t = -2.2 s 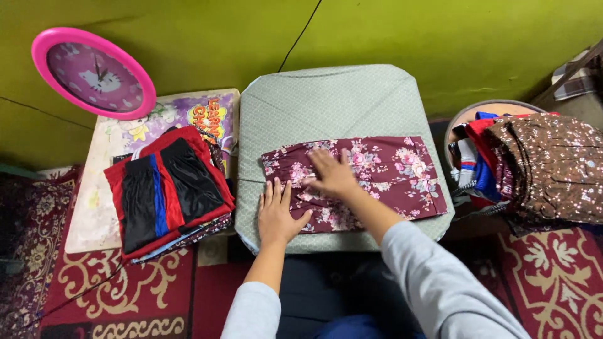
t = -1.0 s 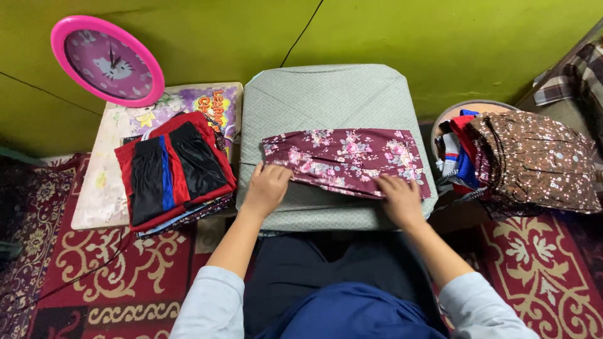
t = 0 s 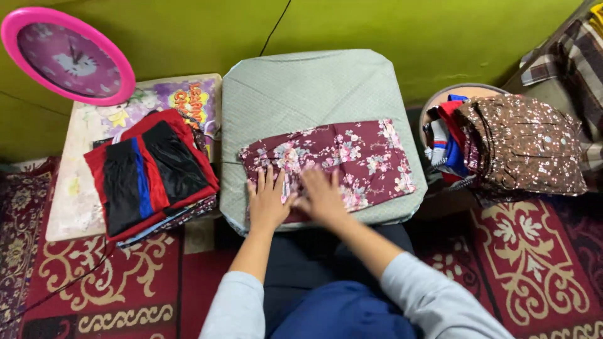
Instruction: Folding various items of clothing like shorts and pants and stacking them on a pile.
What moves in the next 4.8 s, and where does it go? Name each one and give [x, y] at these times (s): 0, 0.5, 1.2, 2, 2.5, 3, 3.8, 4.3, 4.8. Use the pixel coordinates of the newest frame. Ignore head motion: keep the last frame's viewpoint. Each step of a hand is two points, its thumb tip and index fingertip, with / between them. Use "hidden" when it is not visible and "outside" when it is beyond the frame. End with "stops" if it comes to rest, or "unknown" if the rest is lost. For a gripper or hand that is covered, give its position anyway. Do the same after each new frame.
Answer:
left hand: [295, 196]/[282, 171] [295, 199]/[281, 174] [294, 199]/[281, 175] [294, 198]/[280, 174] [292, 195]/[274, 171] [278, 200]/[264, 172] [289, 200]/[275, 178] stops
right hand: [292, 203]/[300, 171] [360, 180]/[384, 157] [347, 157]/[369, 135] [357, 175]/[370, 148] [391, 202]/[390, 197] [311, 171]/[314, 157] [360, 162]/[380, 144] [346, 142]/[352, 119] [362, 192]/[376, 166]

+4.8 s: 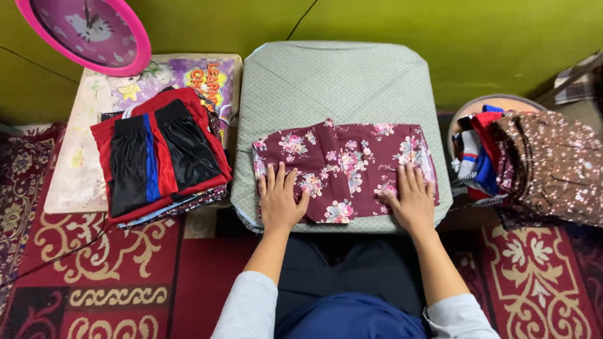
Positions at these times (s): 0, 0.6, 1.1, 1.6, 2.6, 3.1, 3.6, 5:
maroon floral shorts: [344, 172] [344, 172] [352, 170] [350, 166] [350, 174] [350, 174] [350, 174] [360, 166]
left hand: [307, 192]/[295, 170] [298, 193]/[279, 166] [305, 200]/[276, 167] [312, 195]/[289, 164] [319, 203]/[296, 167] [320, 203]/[299, 167] [310, 223]/[298, 182] [269, 188]/[276, 175]
right hand: [383, 193]/[400, 167] [296, 220]/[291, 191] [293, 203]/[281, 181] [425, 176]/[434, 165] [355, 170]/[374, 147] [385, 146]/[403, 125] [394, 214]/[397, 188] [449, 193]/[444, 186]

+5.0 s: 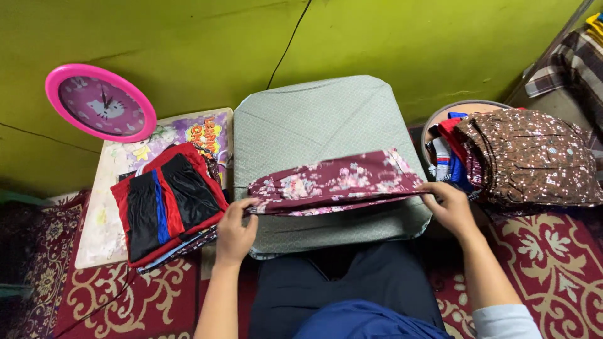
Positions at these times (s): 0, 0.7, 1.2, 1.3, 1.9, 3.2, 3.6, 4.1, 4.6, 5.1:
left hand: [253, 214]/[257, 201] [290, 201]/[278, 180] [303, 217]/[286, 194] [303, 218]/[287, 193] [304, 219]/[287, 193] [293, 223]/[278, 204] [298, 216]/[278, 194] [296, 217]/[276, 195] [296, 218]/[277, 196] [294, 212]/[270, 193]
right hand: [424, 197]/[419, 191] [336, 185]/[343, 169] [343, 215]/[351, 186] [364, 196]/[380, 173] [329, 202]/[325, 171] [274, 211]/[263, 198] [322, 212]/[331, 186] [330, 187]/[340, 163] [334, 170]/[345, 152] [345, 203]/[359, 182]

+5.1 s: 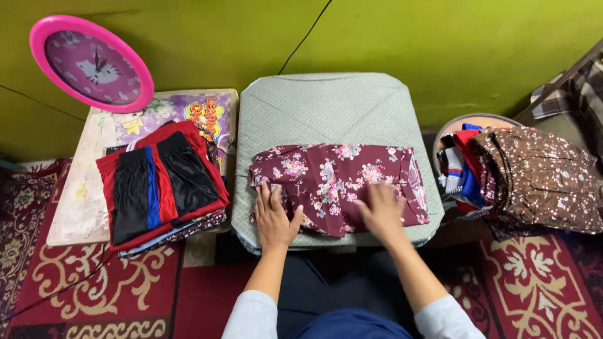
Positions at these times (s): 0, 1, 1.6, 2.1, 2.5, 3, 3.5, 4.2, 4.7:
maroon floral shorts: [339, 188] [351, 184] [345, 190] stops
left hand: [302, 208]/[278, 186] [309, 212]/[283, 191] [308, 217]/[288, 192] [309, 217]/[289, 192] [309, 217]/[290, 190] [311, 217]/[292, 190] [311, 221]/[288, 190] stops
right hand: [354, 202]/[369, 182] [423, 195]/[443, 183] [318, 222]/[328, 189] [395, 163]/[396, 154] [392, 153]/[397, 150] [393, 149]/[397, 149] [300, 191]/[311, 163] [300, 235]/[314, 194] [364, 228]/[374, 193]

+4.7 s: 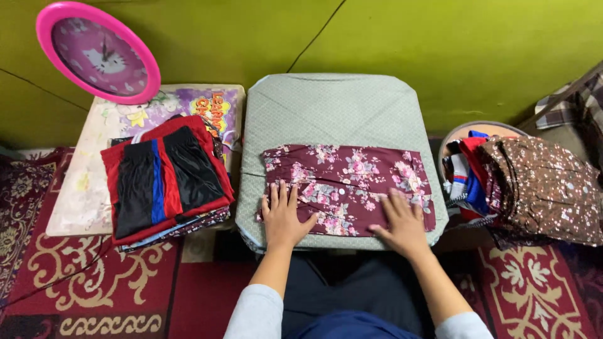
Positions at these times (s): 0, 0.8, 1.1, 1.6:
maroon floral shorts: [347, 190] [347, 187] [356, 177] [363, 178]
left hand: [317, 218]/[295, 186] [267, 217]/[275, 207] [280, 176]/[283, 175] [285, 172]/[291, 172]
right hand: [368, 229]/[380, 195] [381, 232]/[396, 197] [382, 228]/[395, 194] [429, 221]/[423, 208]

